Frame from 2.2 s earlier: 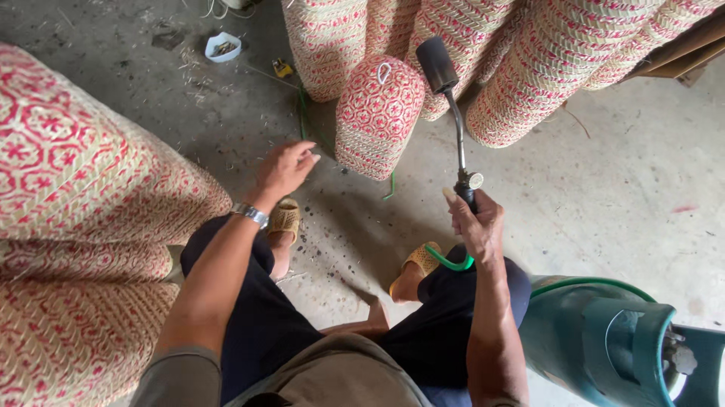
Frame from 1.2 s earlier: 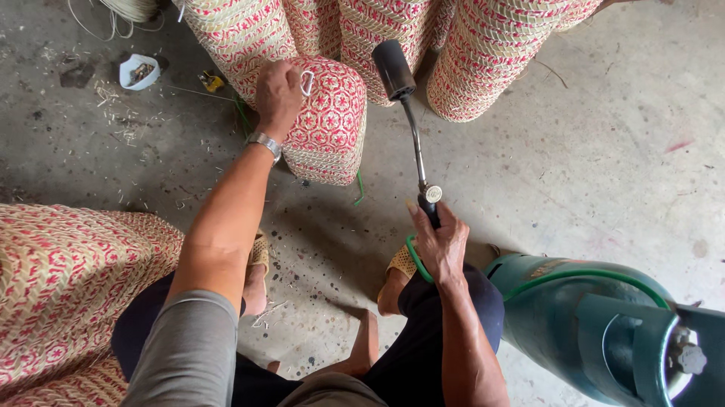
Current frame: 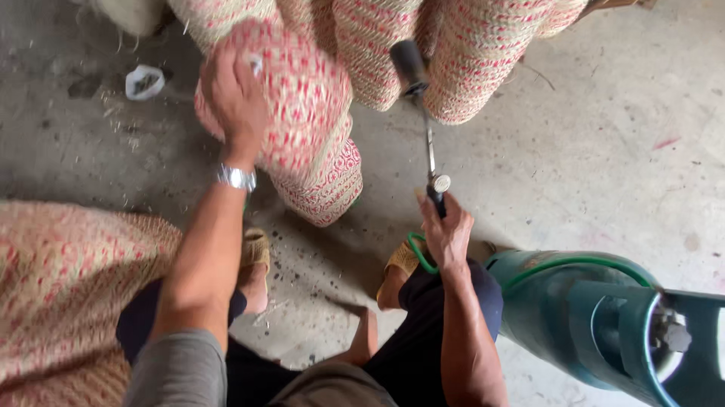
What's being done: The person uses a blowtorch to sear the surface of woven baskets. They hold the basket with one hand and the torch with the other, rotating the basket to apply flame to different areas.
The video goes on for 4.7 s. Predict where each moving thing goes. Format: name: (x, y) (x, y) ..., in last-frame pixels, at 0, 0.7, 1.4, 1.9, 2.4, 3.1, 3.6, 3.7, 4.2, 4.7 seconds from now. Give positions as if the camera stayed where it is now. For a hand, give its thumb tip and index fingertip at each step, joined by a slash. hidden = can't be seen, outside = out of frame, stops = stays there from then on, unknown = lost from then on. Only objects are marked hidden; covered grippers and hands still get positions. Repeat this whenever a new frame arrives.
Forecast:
gas blowtorch: (429, 141) (388, 179) (344, 248) (349, 247) (378, 244) (330, 239) (340, 233) (346, 234) (411, 224) (370, 194)
red patterned woven basket: (278, 96) (269, 231) (292, 361) (299, 361) (302, 360) (288, 338) (287, 376) (282, 387) (279, 350) (252, 308)
red patterned woven basket: hidden (322, 242) outside outside outside outside outside outside outside outside
left hand: (242, 63)/(244, 61) (185, 226)/(202, 226) (327, 302)/(318, 272) (326, 301)/(312, 270) (327, 303)/(312, 273) (304, 268)/(288, 237) (316, 342)/(311, 316) (317, 340)/(310, 315) (266, 303)/(265, 286) (216, 329)/(211, 303)
right hand: (422, 197)/(429, 208) (349, 242)/(344, 229) (335, 320)/(342, 320) (340, 322)/(345, 323) (351, 323)/(354, 319) (325, 323)/(331, 297) (329, 315)/(334, 305) (331, 317)/(337, 308) (364, 301)/(369, 293) (368, 263)/(381, 247)

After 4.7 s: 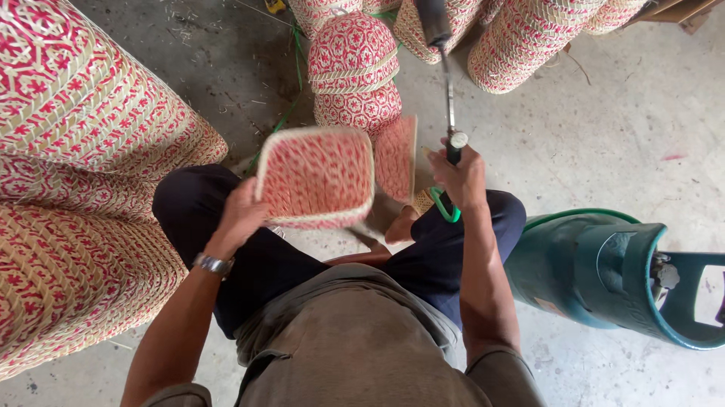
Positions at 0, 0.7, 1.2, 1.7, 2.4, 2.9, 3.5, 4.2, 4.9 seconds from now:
gas blowtorch: (449, 90) (430, 110) (367, 144) (370, 142) (401, 109) (401, 106) (403, 100) (394, 94) (365, 103)
red patterned woven basket: (316, 177) (240, 55) (221, 43) (225, 40) (249, 46) (259, 56) (284, 87) (314, 99) (319, 99)
left hand: (268, 201)/(266, 180) (264, 141)/(253, 120) (277, 121)/(263, 105) (277, 121)/(263, 109) (259, 131)/(254, 121) (247, 131)/(244, 120) (253, 140)/(253, 128) (268, 149)/(271, 124) (284, 150)/(285, 139)
right hand: (430, 153)/(441, 146) (442, 178)/(447, 168) (404, 197)/(415, 174) (403, 189)/(416, 168) (424, 169)/(435, 161) (425, 170)/(435, 162) (427, 159)/(438, 156) (410, 154)/(423, 151) (395, 167)/(409, 156)

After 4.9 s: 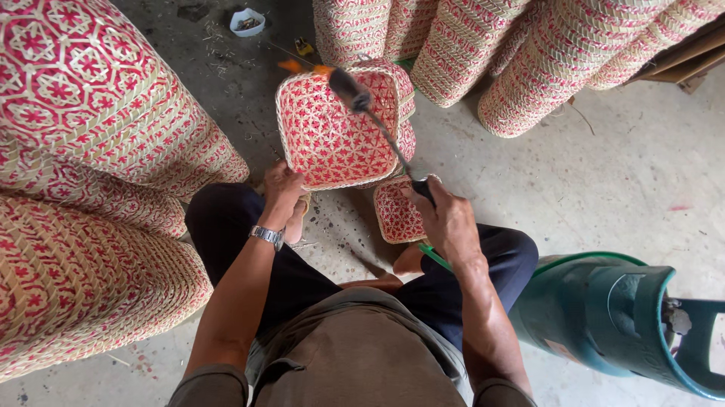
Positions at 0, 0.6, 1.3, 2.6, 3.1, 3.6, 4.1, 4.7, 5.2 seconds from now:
gas blowtorch: (386, 133) (444, 110) (421, 110) (362, 180) (370, 187) (387, 167) (414, 142) (397, 129) (398, 141)
red patterned woven basket: (338, 128) (349, 143) (379, 206) (314, 106) (269, 93) (281, 95) (296, 103) (316, 119) (321, 120)
left hand: (301, 173)/(302, 163) (347, 209)/(347, 201) (334, 205)/(332, 202) (287, 162)/(285, 153) (272, 155)/(264, 145) (276, 160)/(275, 155) (280, 164)/(276, 156) (290, 168)/(288, 163) (298, 169)/(298, 165)
right hand: (412, 194)/(424, 184) (409, 170)/(422, 182) (425, 174)/(439, 181) (389, 215)/(397, 199) (407, 226)/(415, 210) (415, 212)/(424, 204) (431, 193)/(443, 193) (417, 181)/(429, 179) (413, 189)/(423, 184)

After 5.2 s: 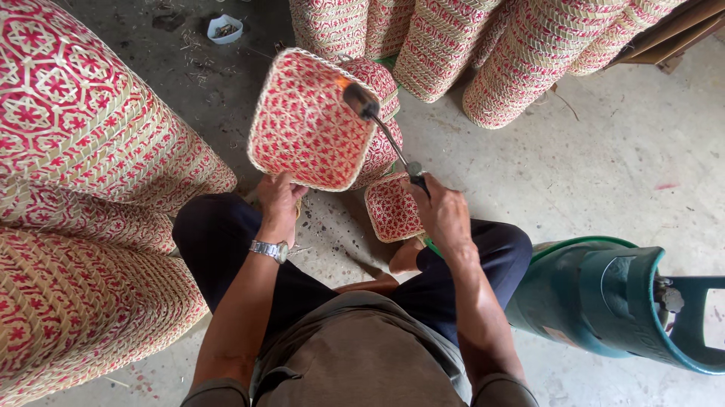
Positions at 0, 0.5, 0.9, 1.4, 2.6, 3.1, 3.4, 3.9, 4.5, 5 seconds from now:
gas blowtorch: (390, 138) (375, 159) (381, 158) (381, 173) (356, 176) (347, 151) (390, 160) (420, 145) (421, 150) (421, 154)
red patterned woven basket: (313, 120) (339, 124) (341, 128) (316, 115) (348, 140) (340, 143) (313, 134) (299, 131) (306, 127) (297, 125)
left hand: (291, 170)/(291, 166) (307, 169)/(309, 168) (306, 170)/(305, 167) (292, 169)/(284, 156) (318, 191)/(318, 183) (318, 189)/(310, 180) (298, 178)/(281, 176) (245, 139)/(244, 137) (272, 92)/(269, 77) (303, 110)/(290, 86)
right hand: (407, 186)/(417, 180) (391, 194)/(400, 188) (394, 193)/(404, 187) (406, 206)/(417, 197) (392, 211)/(393, 200) (378, 197)/(383, 191) (403, 204)/(410, 201) (456, 189)/(460, 210) (461, 195)/(465, 217) (457, 196)/(451, 205)

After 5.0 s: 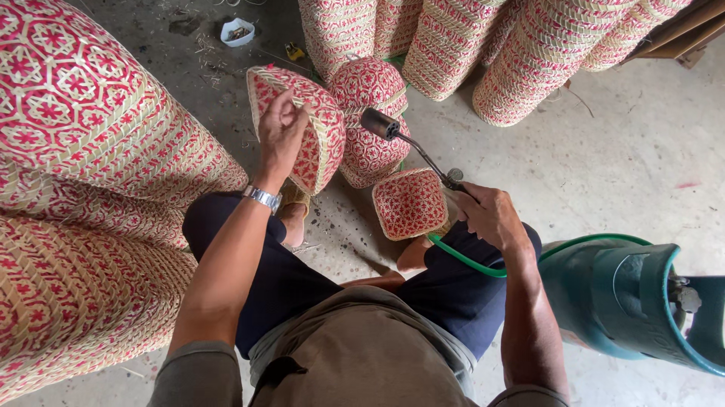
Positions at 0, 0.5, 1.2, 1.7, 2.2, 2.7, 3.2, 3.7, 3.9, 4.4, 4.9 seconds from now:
gas blowtorch: (421, 153) (395, 154) (427, 128) (433, 121) (442, 125) (436, 134) (423, 145) (418, 141) (426, 129) (418, 130) (405, 133)
red patterned woven basket: (299, 127) (319, 130) (305, 139) (290, 127) (279, 123) (267, 105) (268, 90) (263, 92) (265, 91) (283, 107) (294, 117)
left hand: (304, 112)/(292, 89) (299, 145)/(300, 131) (256, 145)/(261, 144) (220, 139)/(229, 138) (205, 132)/(212, 130) (218, 137)/(232, 120) (218, 132)/(237, 114) (206, 122)/(220, 108) (201, 114)/(213, 108) (229, 120)/(237, 119) (251, 129)/(259, 130)
right hand: (458, 194)/(453, 203) (429, 193)/(428, 185) (468, 162)/(474, 184) (472, 157)/(484, 183) (487, 162)/(498, 189) (479, 173)/(482, 194) (462, 184)/(462, 196) (461, 178)/(465, 199) (465, 172)/(468, 193) (460, 165)/(464, 183) (447, 173)/(441, 169)

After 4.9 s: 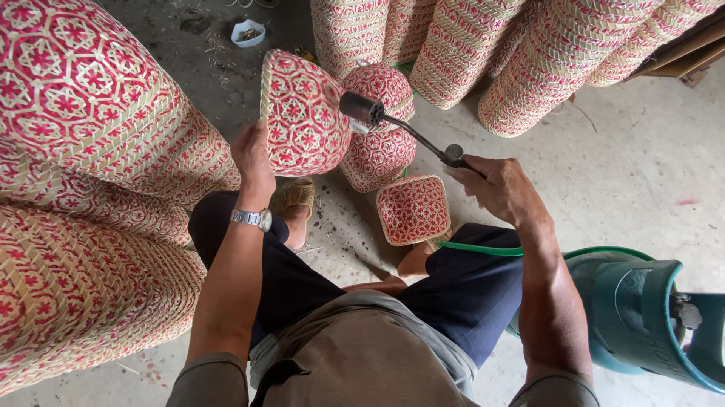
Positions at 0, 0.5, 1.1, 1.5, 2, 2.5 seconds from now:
gas blowtorch: (416, 133) (392, 177) (433, 138) (421, 159) (388, 155) (456, 117)
red patterned woven basket: (304, 114) (288, 115) (288, 105) (270, 96) (305, 108) (324, 122)
left hand: (261, 123)/(268, 125) (242, 127)/(251, 118) (221, 111)/(230, 110) (226, 123)/(238, 110) (271, 129)/(277, 122) (254, 124)/(268, 122)
right hand: (456, 175)/(450, 171) (443, 204)/(438, 203) (473, 170)/(474, 190) (460, 188)/(460, 203) (440, 184)/(432, 175) (490, 155)/(485, 166)

